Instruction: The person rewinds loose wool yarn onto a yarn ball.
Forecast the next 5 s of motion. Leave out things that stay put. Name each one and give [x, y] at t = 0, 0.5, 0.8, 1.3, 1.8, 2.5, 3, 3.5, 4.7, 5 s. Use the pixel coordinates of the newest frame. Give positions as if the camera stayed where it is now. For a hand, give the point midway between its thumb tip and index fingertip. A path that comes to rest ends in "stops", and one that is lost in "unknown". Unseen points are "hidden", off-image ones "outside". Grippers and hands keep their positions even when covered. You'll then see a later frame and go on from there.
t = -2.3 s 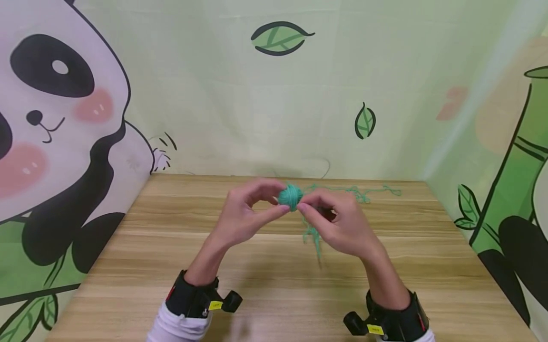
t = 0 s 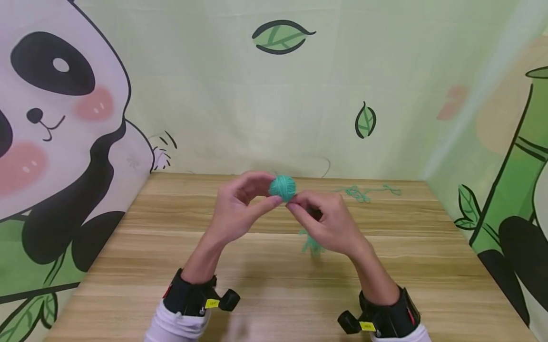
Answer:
teal yarn ball with loose tail: [283, 188] [286, 191] [291, 202] [296, 218] [300, 227] [293, 207] [284, 190] [279, 183] [296, 211] [297, 219]
left hand: [276, 189] [279, 193] [284, 202] [287, 216] [290, 223] [285, 204] [277, 190] [272, 185] [287, 211] [288, 217]
right hand: [285, 208] [289, 206] [293, 203] [297, 203] [297, 199] [291, 197] [286, 203] [284, 208] [299, 199] [299, 197]

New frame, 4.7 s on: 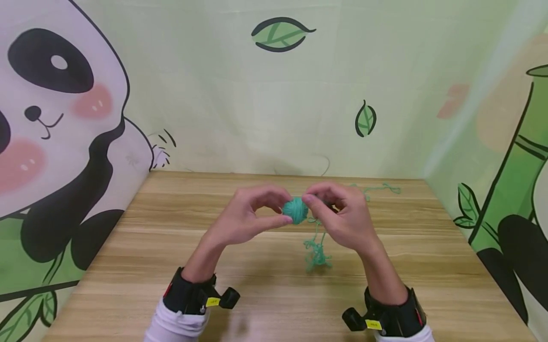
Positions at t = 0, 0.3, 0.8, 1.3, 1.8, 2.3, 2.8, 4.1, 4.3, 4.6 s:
teal yarn ball with loose tail: [295, 210] [297, 218] [297, 218] [293, 204] [291, 199] [284, 189] [287, 189] [277, 180] stops
left hand: [287, 210] [288, 216] [288, 214] [285, 204] [286, 195] [280, 190] [280, 192] [271, 182] [271, 182] [275, 185]
right hand: [299, 197] [299, 196] [294, 196] [292, 198] [291, 201] [285, 201] [286, 198] [290, 203] stops

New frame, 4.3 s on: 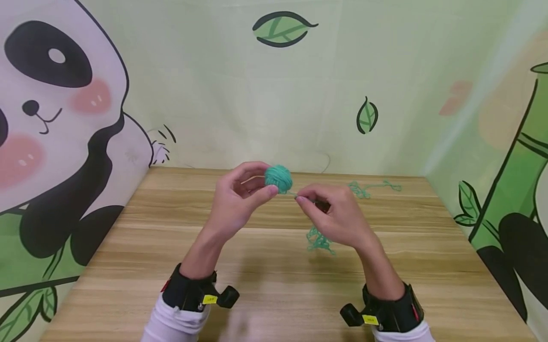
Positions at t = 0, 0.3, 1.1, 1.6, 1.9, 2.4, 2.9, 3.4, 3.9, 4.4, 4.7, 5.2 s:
teal yarn ball with loose tail: [278, 179] [281, 180] [296, 204] [301, 221] [299, 211] [288, 190] [284, 183] [288, 191] [293, 205] [298, 216] [296, 209] [289, 193]
left hand: [273, 179] [276, 182] [289, 204] [291, 218] [288, 210] [280, 191] [277, 185] [282, 192] [287, 205] [288, 213] [286, 208] [280, 194]
right hand: [292, 200] [292, 204] [296, 199] [297, 196] [296, 194] [292, 202] [286, 210] [292, 205] [300, 196] [297, 195] [294, 194] [291, 206]

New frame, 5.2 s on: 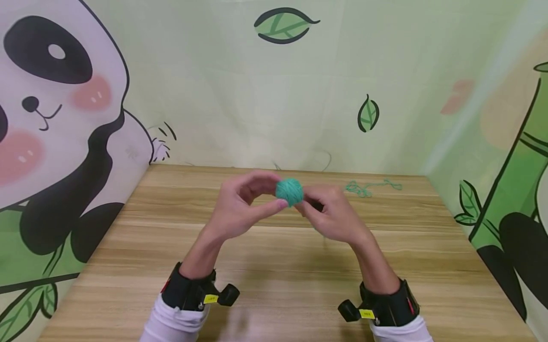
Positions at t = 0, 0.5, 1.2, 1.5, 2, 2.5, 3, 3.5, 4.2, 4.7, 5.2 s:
teal yarn ball with loose tail: [289, 192] [285, 182] [288, 191] [291, 197] [297, 215] [298, 216] [290, 197] [284, 182] [290, 189] [293, 197] [300, 219]
left hand: [280, 193] [277, 183] [282, 190] [286, 197] [290, 213] [288, 213] [282, 197] [277, 184] [283, 190] [286, 198] [291, 216]
right hand: [292, 204] [286, 211] [294, 206] [301, 201] [304, 191] [291, 198] [292, 202] [286, 209] [292, 209] [307, 195] [301, 189]

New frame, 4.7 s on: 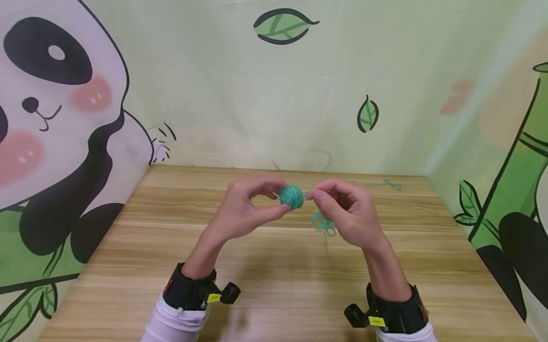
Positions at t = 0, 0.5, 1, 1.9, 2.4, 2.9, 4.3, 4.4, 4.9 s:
teal yarn ball with loose tail: [292, 198] [300, 219] [295, 204] [285, 184] [287, 186] [290, 191] [297, 217] [296, 213] [289, 200]
left hand: [285, 198] [290, 216] [284, 204] [278, 186] [280, 187] [284, 192] [286, 213] [285, 211] [280, 198]
right hand: [307, 195] [301, 189] [291, 195] [287, 208] [289, 209] [300, 201] [296, 190] [294, 191] [290, 193]

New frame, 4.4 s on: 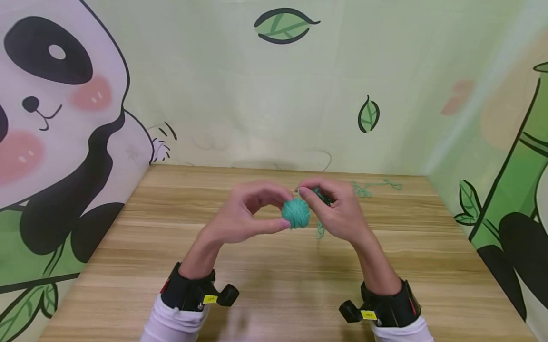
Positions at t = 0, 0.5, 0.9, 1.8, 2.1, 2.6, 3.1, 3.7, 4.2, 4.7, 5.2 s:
teal yarn ball with loose tail: [296, 213] [289, 200] [281, 182] [285, 184] [288, 194] [294, 214] [297, 219] [291, 204] [284, 181] stops
left hand: [285, 211] [280, 198] [274, 183] [279, 186] [283, 194] [287, 212] [288, 215] [283, 202] [276, 184] stops
right hand: [294, 191] [290, 193] [287, 204] [291, 218] [296, 213] [303, 194] [295, 195] [290, 201] [287, 213] [286, 220] [288, 224]

